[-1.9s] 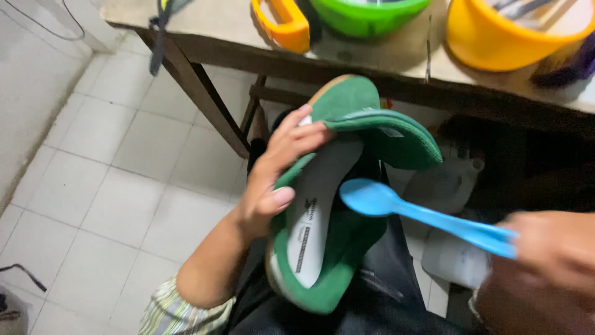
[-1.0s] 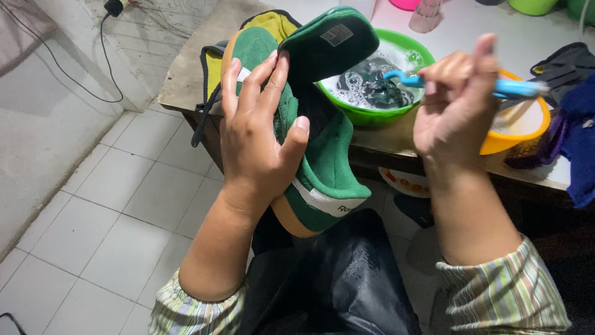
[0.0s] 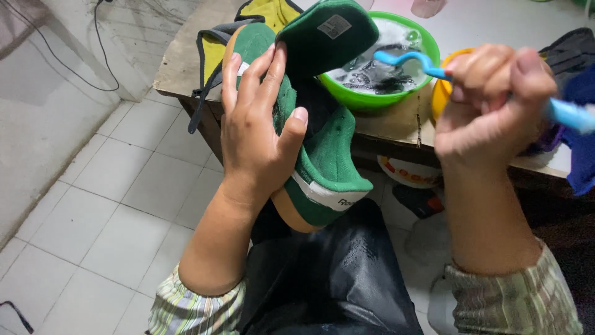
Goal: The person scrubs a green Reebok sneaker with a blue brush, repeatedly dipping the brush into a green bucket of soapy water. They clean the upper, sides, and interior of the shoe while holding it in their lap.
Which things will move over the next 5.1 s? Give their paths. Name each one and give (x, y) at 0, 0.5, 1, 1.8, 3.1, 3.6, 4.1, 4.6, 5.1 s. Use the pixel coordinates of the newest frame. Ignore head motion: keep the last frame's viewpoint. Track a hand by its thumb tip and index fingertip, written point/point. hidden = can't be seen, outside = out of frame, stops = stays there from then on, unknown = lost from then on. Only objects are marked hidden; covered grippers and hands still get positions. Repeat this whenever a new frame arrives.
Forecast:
green Reebok sneaker: (302, 126) (305, 230) (362, 274) (358, 263) stops
blue long-handled brush: (479, 84) (401, 291) (399, 289) (394, 278) (392, 278) (388, 289) (400, 310) (394, 289) (395, 277)
left hand: (302, 108)/(283, 48) (283, 216)/(294, 146) (367, 250)/(375, 226) (360, 245)/(371, 219) (365, 248)/(375, 221) (353, 243)/(364, 216) (356, 247)/(364, 218) (365, 253)/(371, 222) (366, 249)/(371, 221)
right hand: (525, 58)/(499, 105) outside outside/(406, 327) (425, 312)/(393, 308) outside/(397, 323) outside outside (426, 321)/(397, 318) (446, 329)/(404, 315)

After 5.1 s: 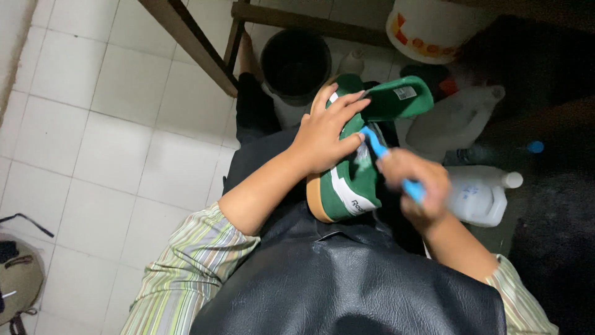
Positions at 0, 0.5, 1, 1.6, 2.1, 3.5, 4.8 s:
green Reebok sneaker: (346, 152) (348, 148) (355, 136) (356, 129) stops
blue long-handled brush: (392, 166) (402, 159) (470, 178) (407, 146) (453, 108) (484, 130) (441, 117)
left hand: (360, 137)/(368, 103) (361, 134)/(375, 96) (364, 135)/(383, 94) (365, 136)/(381, 93) (364, 136)/(380, 92) (368, 140)/(379, 94) (369, 141)/(370, 97)
right hand: (452, 221)/(400, 206) (462, 198)/(404, 180) (471, 159)/(452, 190) (425, 106)/(411, 145) (480, 80)/(444, 111) (526, 103)/(481, 131) (461, 89)/(432, 119)

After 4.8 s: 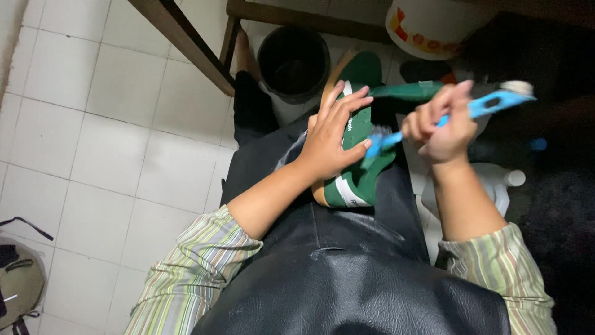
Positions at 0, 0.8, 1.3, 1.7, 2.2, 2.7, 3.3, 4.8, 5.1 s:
green Reebok sneaker: (356, 132) (354, 129) (357, 130) (354, 131) (350, 131) (349, 129) (348, 129) (317, 134) hidden
blue long-handled brush: (444, 120) (469, 131) (430, 164) (461, 140) (442, 159) (422, 118) (409, 154) (575, 264) hidden
left hand: (370, 144)/(370, 99) (365, 143)/(358, 84) (369, 145)/(364, 95) (363, 142)/(358, 91) (353, 138)/(350, 92) (354, 141)/(350, 92) (358, 140)/(348, 90) (246, 183)/(307, 38) unknown
right hand: (465, 92)/(435, 122) (485, 102)/(454, 128) (456, 132)/(435, 160) (492, 114)/(463, 137) (466, 127)/(436, 155) (454, 91)/(425, 123) (432, 115)/(416, 151) outside/(556, 276) unknown

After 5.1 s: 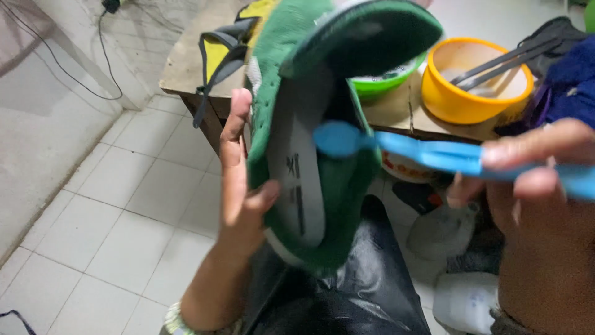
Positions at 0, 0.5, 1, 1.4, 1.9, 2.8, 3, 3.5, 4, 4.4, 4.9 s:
green Reebok sneaker: (307, 130) (299, 82) (307, 88) (306, 86) (307, 87) (362, 222) (369, 223) (365, 220) stops
blue long-handled brush: (474, 158) (441, 72) (434, 56) (445, 60) (467, 72) (414, 263) (476, 243) (421, 260) (461, 234) (432, 244) (439, 235)
left hand: (279, 181)/(246, 98) (320, 114)/(238, 75) (333, 116)/(245, 89) (336, 117)/(247, 87) (335, 119)/(247, 89) (365, 250)/(358, 211) (366, 242)/(363, 211) (363, 238)/(360, 207) stops
right hand: (534, 177)/(498, 159) (438, 63)/(436, 66) (415, 40)/(415, 54) (440, 39)/(436, 50) (464, 49)/(460, 63) (432, 242)/(414, 262) (495, 231)/(464, 247) (447, 235)/(427, 256) (483, 226)/(460, 235) (451, 226)/(431, 240) (457, 217)/(440, 238)

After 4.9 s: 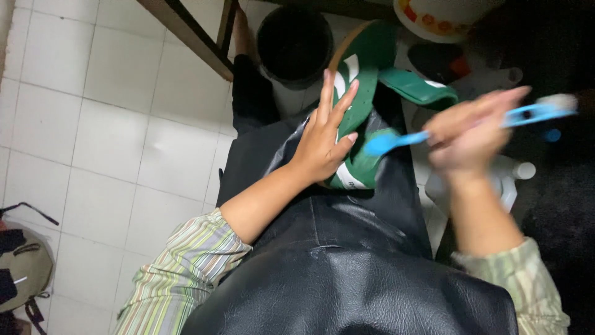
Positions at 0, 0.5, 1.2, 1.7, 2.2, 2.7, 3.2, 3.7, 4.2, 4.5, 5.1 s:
blue long-handled brush: (468, 128) (442, 151) (439, 153) (498, 121) (420, 144) (464, 90) (436, 134) (488, 126) (436, 149) (438, 160) (493, 147)
left hand: (357, 132)/(354, 86) (363, 132)/(360, 84) (362, 132)/(359, 85) (359, 132)/(356, 85) (353, 132)/(352, 83) (353, 131)/(351, 83) (360, 135)/(357, 85) (369, 134)/(365, 84) (364, 135)/(360, 87) (358, 132)/(354, 86) (364, 134)/(361, 87)
right hand: (508, 100)/(467, 131) (506, 113)/(461, 140) (483, 127)/(446, 146) (559, 110)/(504, 124) (498, 82)/(456, 113) (506, 59)/(461, 91) (485, 100)/(444, 126) (545, 102)/(496, 126) (485, 116)/(446, 144) (506, 127)/(458, 152) (563, 130)/(508, 143)

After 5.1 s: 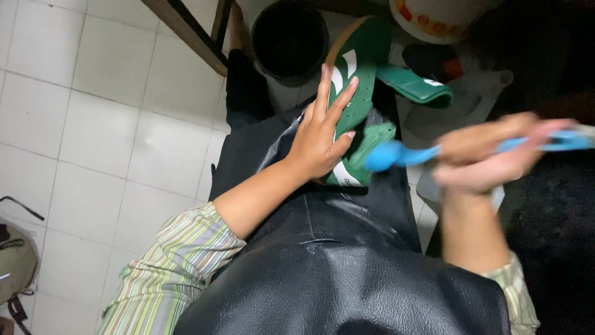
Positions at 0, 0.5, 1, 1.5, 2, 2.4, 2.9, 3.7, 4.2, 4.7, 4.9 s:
green Reebok sneaker: (358, 102) (362, 107) (359, 105) (357, 103) (359, 101) (354, 104) (353, 102) (356, 108) (365, 117) stops
blue long-handled brush: (483, 148) (473, 126) (446, 146) (439, 133) (486, 117) (472, 137) (421, 129) (397, 166) (390, 184) (427, 217) (390, 202)
left hand: (358, 133)/(356, 85) (362, 135)/(362, 88) (359, 134)/(358, 86) (355, 134)/(356, 85) (358, 131)/(359, 85) (353, 130)/(355, 82) (351, 131)/(351, 82) (343, 138)/(358, 88) (349, 140)/(366, 90) (348, 133)/(362, 95) (348, 131)/(364, 97)
right hand: (552, 133)/(499, 144) (529, 107)/(481, 128) (493, 117)/(450, 143) (487, 106)/(449, 133) (526, 101)/(480, 119) (499, 114)/(464, 126) (453, 101)/(422, 130) (404, 181)/(394, 178) (406, 192)/(391, 195) (413, 226)/(417, 228) (384, 197)/(387, 211)

